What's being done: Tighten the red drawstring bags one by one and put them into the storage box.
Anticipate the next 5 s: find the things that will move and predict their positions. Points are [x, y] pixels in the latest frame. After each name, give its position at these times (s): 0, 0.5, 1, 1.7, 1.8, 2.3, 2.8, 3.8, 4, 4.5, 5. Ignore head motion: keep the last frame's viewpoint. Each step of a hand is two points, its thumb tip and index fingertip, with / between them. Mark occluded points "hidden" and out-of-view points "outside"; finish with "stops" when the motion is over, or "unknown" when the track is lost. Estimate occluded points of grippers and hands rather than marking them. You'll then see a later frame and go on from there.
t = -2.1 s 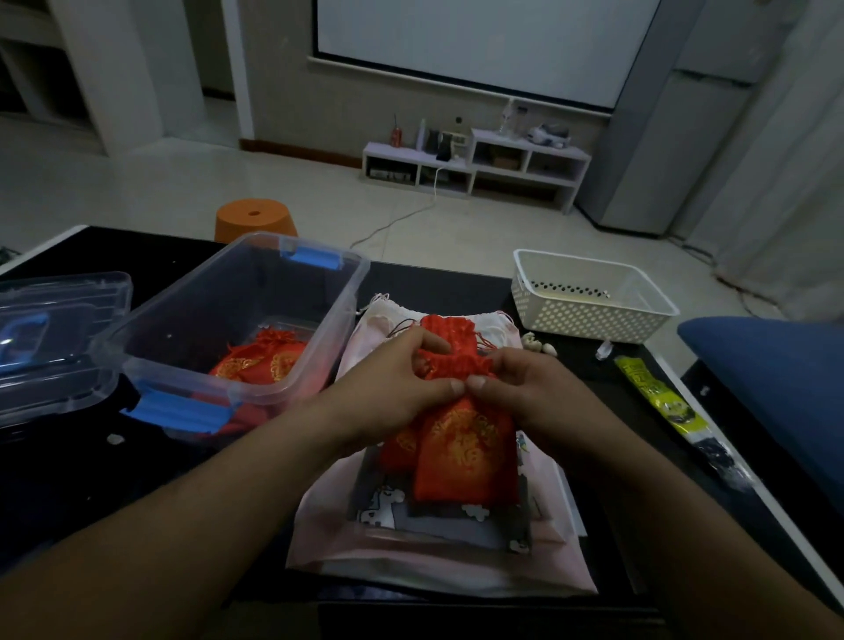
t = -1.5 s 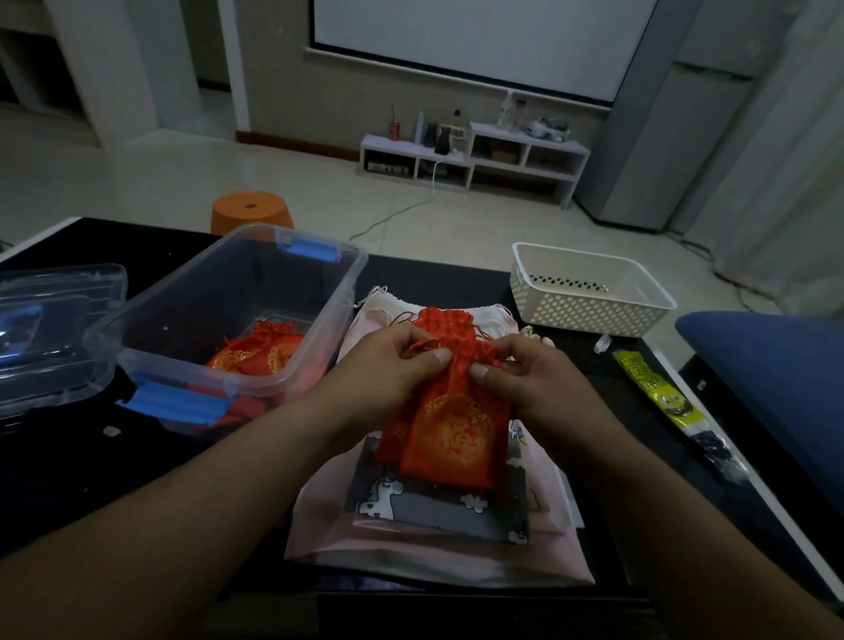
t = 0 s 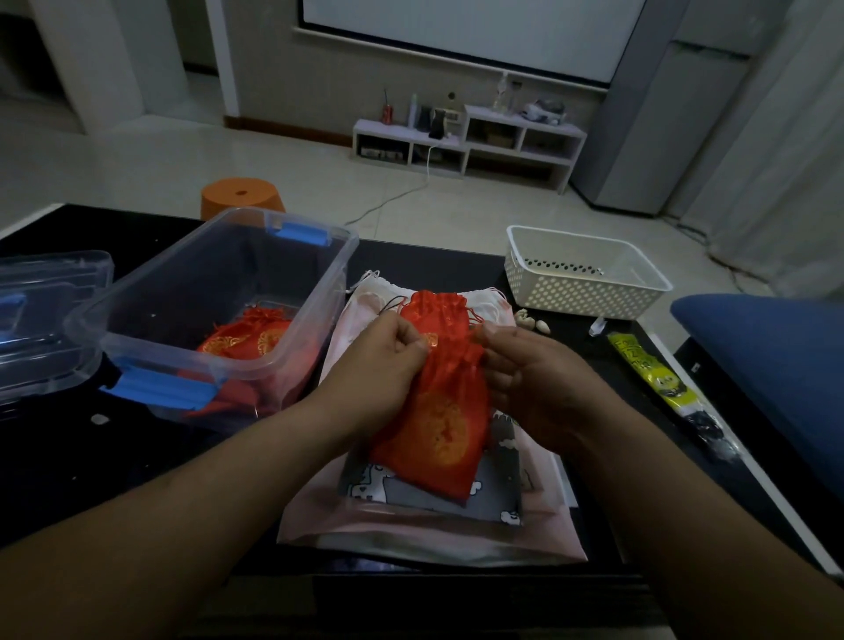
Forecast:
red drawstring bag with gold emblem: [438, 422] [421, 426] [438, 418] [436, 406] [436, 405] [459, 442] [466, 436] [465, 429] [475, 421] [460, 425] [447, 436]
left hand: [424, 338]/[421, 350] [413, 303]/[409, 301] [443, 336]/[446, 361] [383, 325]/[412, 338] [378, 327]/[407, 340] [480, 369]/[456, 373] [474, 340]/[457, 376] [449, 383]/[431, 391] [452, 377]/[436, 371] [461, 354]/[427, 380] [448, 378]/[423, 392]
right hand: [480, 328]/[474, 348] [448, 365]/[450, 366] [466, 353]/[436, 337] [514, 349]/[515, 340] [516, 359]/[521, 351] [492, 334]/[489, 339] [515, 282]/[515, 266] [465, 360]/[465, 361] [469, 353]/[467, 355] [475, 361]/[471, 371] [455, 361]/[456, 365]

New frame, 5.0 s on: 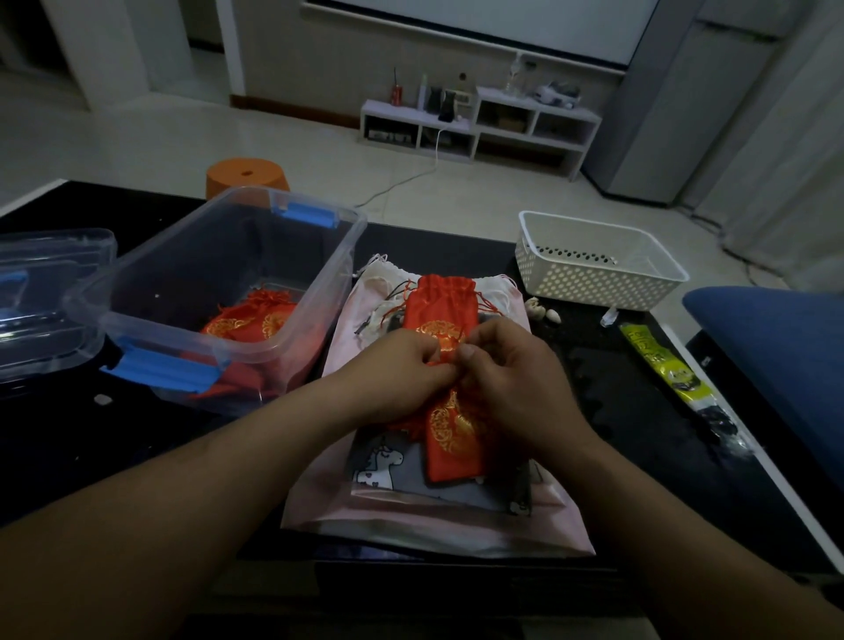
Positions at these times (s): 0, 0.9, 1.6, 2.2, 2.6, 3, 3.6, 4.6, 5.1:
red drawstring bag with gold emblem: [455, 425] [463, 431] [459, 430] [465, 421] [475, 428] [472, 431] [468, 416] [465, 420] [463, 427]
left hand: [457, 366]/[431, 380] [493, 322]/[469, 331] [460, 356]/[472, 335] [433, 298]/[428, 323] [450, 350]/[432, 360] [454, 344]/[441, 351] [437, 303]/[443, 325] [432, 333]/[437, 337] [456, 351]/[433, 362]
right hand: [465, 349]/[466, 353] [453, 349]/[456, 370] [469, 343]/[459, 358] [470, 340]/[468, 356] [475, 342]/[468, 352] [470, 342]/[464, 350] [478, 330]/[470, 336] [473, 336]/[467, 343] [453, 371]/[449, 356]

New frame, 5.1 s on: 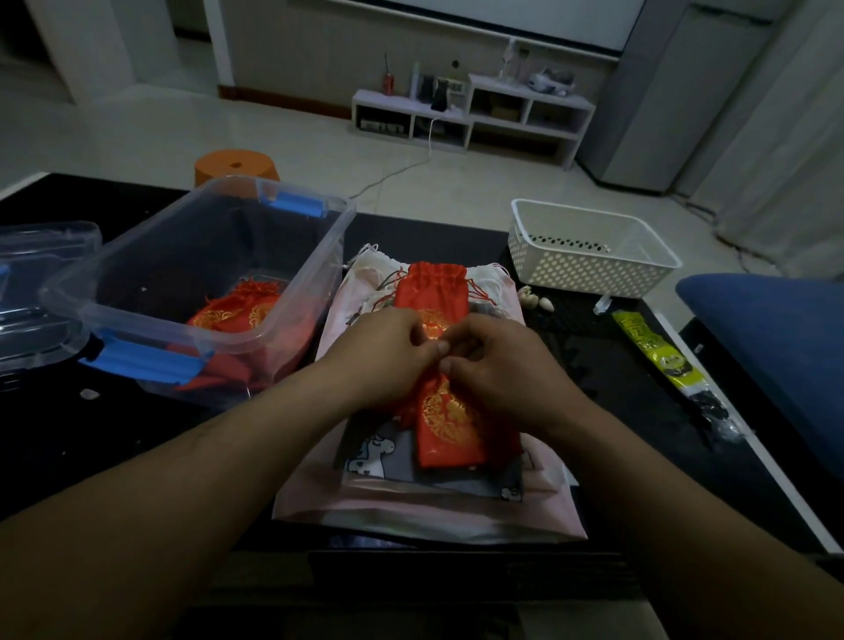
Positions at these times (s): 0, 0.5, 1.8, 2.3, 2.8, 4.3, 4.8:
red drawstring bag with gold emblem: [455, 416] [460, 404] [475, 421] [422, 402] [450, 414] [462, 409] [477, 404]
left hand: [446, 339]/[424, 350] [424, 353]/[411, 354] [467, 273]/[458, 332] [428, 274]/[435, 304] [437, 256]/[419, 301] [429, 298]/[423, 313] [469, 322]/[459, 350]
right hand: [444, 360]/[440, 345] [459, 332]/[455, 347] [454, 310]/[457, 332] [449, 323]/[426, 324] [462, 331]/[458, 343] [469, 324]/[462, 325] [467, 318]/[457, 322]

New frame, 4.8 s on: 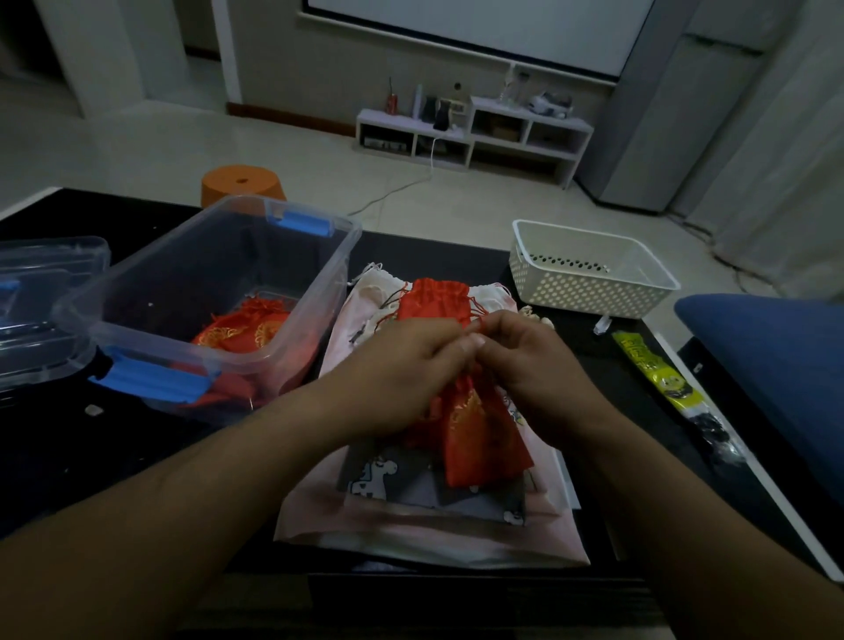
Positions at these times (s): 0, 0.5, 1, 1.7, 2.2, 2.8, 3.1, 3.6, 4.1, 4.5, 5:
red drawstring bag with gold emblem: [480, 425] [499, 432] [484, 436] [494, 416] [500, 392] [454, 361] [327, 283] [246, 296] stops
red drawstring bag with gold emblem: [434, 305] [434, 305] [434, 305] [434, 305] [434, 305] [434, 305] [434, 305] [434, 305] [434, 305] [436, 343] [432, 342]
left hand: [473, 345]/[464, 373] [465, 354]/[455, 358] [454, 356]/[441, 373] [457, 357]/[451, 366] [459, 335]/[451, 355] [414, 289]/[406, 308] [260, 180]/[257, 185] [200, 169]/[192, 144] [378, 234]/[392, 229] [427, 345]/[402, 337] [414, 339]/[397, 352]
right hand: [470, 339]/[461, 344] [472, 342]/[464, 343] [463, 344]/[459, 346] [465, 348]/[460, 346] [496, 324]/[492, 333] [443, 294]/[436, 310] [314, 257]/[313, 264] [297, 215]/[314, 203] [432, 242]/[424, 241] [470, 352]/[468, 373] [462, 357]/[461, 338]

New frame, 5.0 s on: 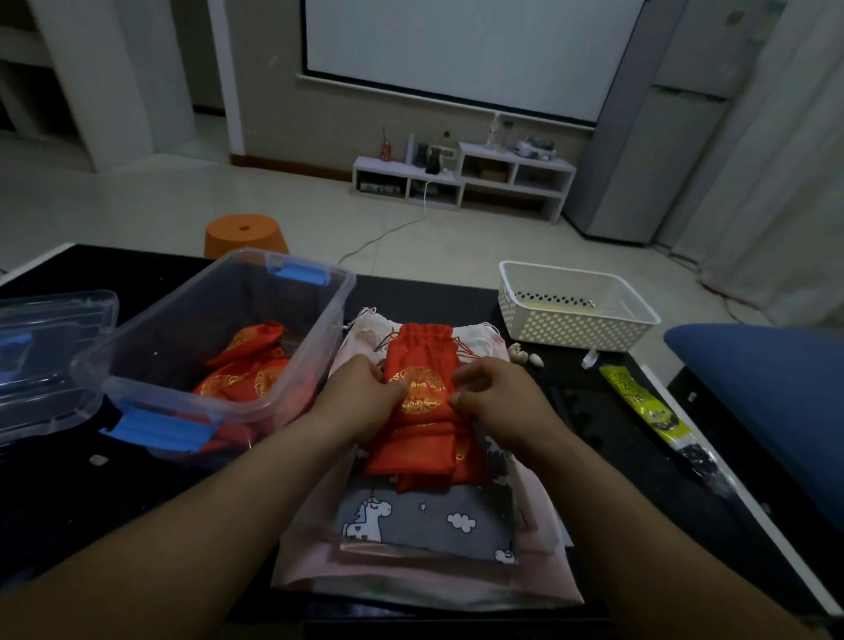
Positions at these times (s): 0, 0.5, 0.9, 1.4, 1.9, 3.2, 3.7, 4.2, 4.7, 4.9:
red drawstring bag with gold emblem: [422, 385] [440, 416] [427, 423] [427, 418] [424, 418] [418, 411] [417, 420] [389, 414] [382, 424] [381, 424]
left hand: [407, 381]/[391, 394] [435, 382]/[444, 390] [419, 364]/[431, 373] [411, 363]/[414, 365] [401, 359]/[415, 369] [383, 321]/[393, 349] [449, 327]/[443, 343] [420, 312]/[422, 326] [454, 324]/[441, 350] [459, 322]/[456, 349]
right hand: [452, 398]/[451, 379] [455, 378]/[442, 379] [461, 355]/[439, 365] [503, 355]/[485, 369] [460, 384]/[454, 387] [522, 347]/[505, 353] [482, 301]/[469, 305] [436, 369]/[429, 368] [435, 389]/[424, 394] [438, 389]/[427, 396]

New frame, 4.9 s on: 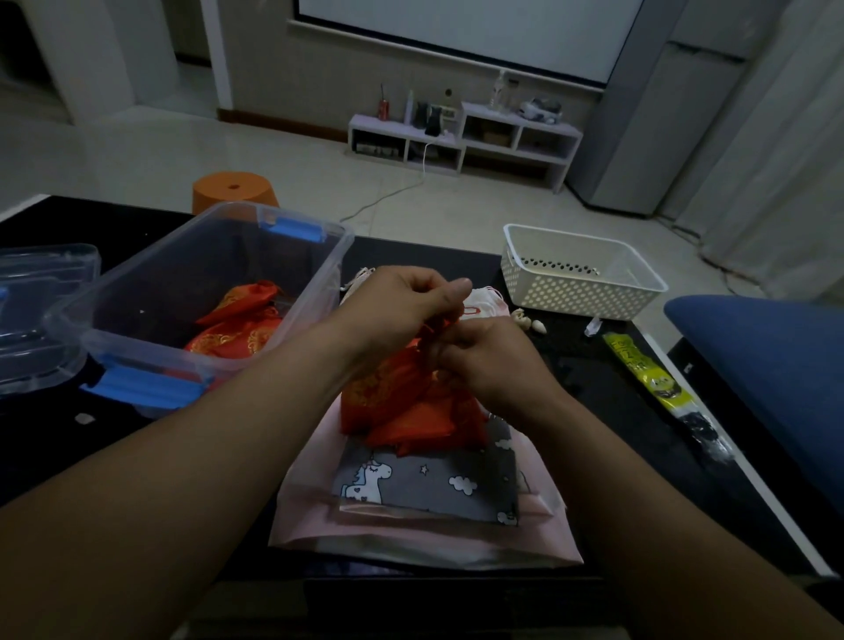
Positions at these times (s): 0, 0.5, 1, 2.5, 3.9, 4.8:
red drawstring bag with gold emblem: [382, 384] [409, 390] [411, 393] [413, 393] [416, 381] [348, 268]
left hand: [466, 279]/[462, 308] [435, 343]/[426, 352] [438, 349]/[434, 365] [433, 352]/[433, 358] [413, 362]/[405, 366] [307, 211]/[287, 167]
right hand: [440, 351]/[429, 358] [450, 344]/[443, 355] [449, 347]/[442, 351] [445, 344]/[441, 347] [456, 350]/[447, 359] [359, 260]/[346, 270]

